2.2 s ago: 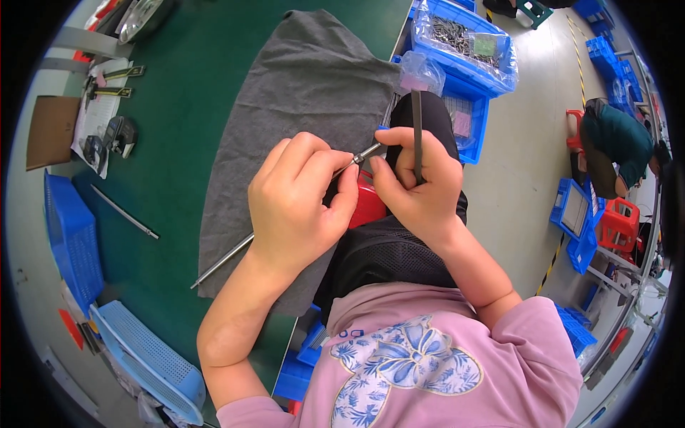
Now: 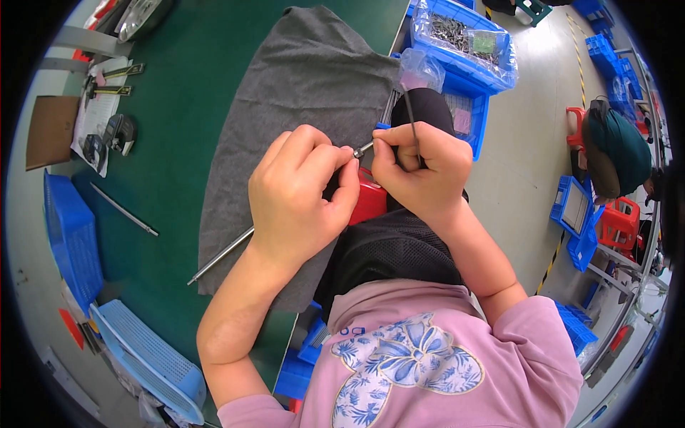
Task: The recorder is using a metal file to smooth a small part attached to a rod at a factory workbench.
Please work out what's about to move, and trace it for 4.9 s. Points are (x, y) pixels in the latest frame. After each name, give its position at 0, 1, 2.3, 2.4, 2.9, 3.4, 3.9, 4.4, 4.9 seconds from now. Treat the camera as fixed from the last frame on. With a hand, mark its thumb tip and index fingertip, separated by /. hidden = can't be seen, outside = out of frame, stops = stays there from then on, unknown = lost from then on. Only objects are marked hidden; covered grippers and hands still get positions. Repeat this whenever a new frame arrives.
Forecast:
long steel rod with small fitting: (246, 234) (246, 231) (244, 230) (242, 232) (241, 226) (245, 225) (247, 219) (248, 216) (247, 222)
flat metal file: (413, 128) (366, 141) (399, 126) (395, 125) (410, 111) (425, 80) (370, 45) (350, 38) (330, 32)
left hand: (345, 163)/(343, 160) (349, 170)/(343, 170) (350, 174)/(343, 172) (349, 176)/(343, 174) (350, 173)/(345, 172) (329, 165)/(326, 165) (333, 158)/(327, 158) stops
right hand: (377, 144)/(386, 139) (383, 158)/(373, 151) (373, 169)/(372, 154) (370, 172)/(369, 156) (379, 152)/(378, 143) (383, 77)/(396, 77) (367, 54)/(384, 63) (328, 77)/(338, 69) (328, 87)/(343, 73)

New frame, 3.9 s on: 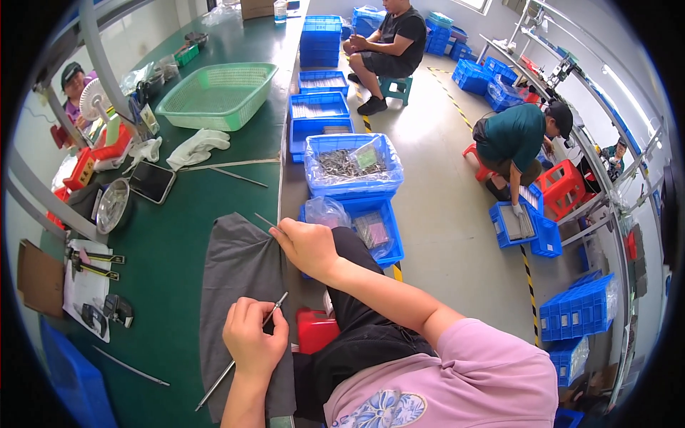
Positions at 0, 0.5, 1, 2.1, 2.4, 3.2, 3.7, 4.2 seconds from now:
flat metal file: (270, 224) (256, 224) (241, 224) (300, 303) (306, 297) (296, 301) (288, 299) (287, 300)
right hand: (270, 232)/(284, 233) (252, 258)/(256, 249) (254, 264)/(260, 251) (312, 316)/(306, 316) (317, 314)/(307, 289) (328, 316)/(298, 301) (323, 318)/(287, 300) (327, 314)/(286, 299)

